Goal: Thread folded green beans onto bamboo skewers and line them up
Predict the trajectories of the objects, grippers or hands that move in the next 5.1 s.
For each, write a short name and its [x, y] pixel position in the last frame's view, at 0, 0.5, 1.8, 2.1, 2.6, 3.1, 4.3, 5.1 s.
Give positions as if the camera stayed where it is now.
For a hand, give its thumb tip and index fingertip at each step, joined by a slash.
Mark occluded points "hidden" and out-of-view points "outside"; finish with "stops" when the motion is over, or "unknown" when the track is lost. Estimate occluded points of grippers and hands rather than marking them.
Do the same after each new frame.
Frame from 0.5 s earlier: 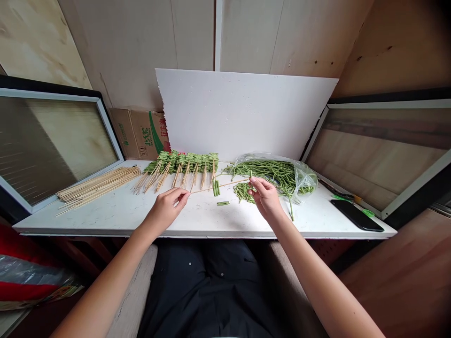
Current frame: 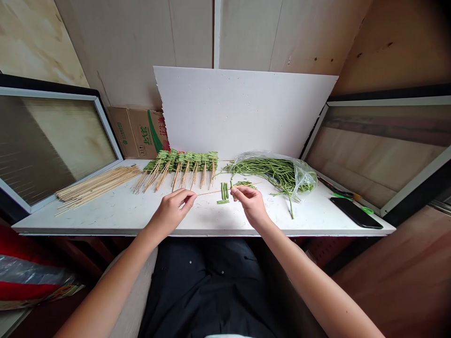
bamboo skewer with green bean pieces: [223, 191] [222, 189] [216, 186] [216, 185] [218, 185] stops
short green bean piece: [231, 186] [227, 187] [219, 185] [218, 184] [222, 185] stops
short green bean piece: hidden hidden hidden [245, 181] [253, 174] stops
left hand: [195, 198]/[196, 201] [193, 197]/[194, 200] [189, 195]/[189, 197] [188, 194]/[188, 196] [190, 195]/[191, 197] stops
right hand: [232, 190]/[233, 195] [232, 188]/[228, 190] [232, 196]/[225, 196] [246, 182]/[243, 181] [254, 177]/[250, 175] [255, 175]/[250, 174] [253, 175]/[250, 176] [252, 176]/[252, 178]

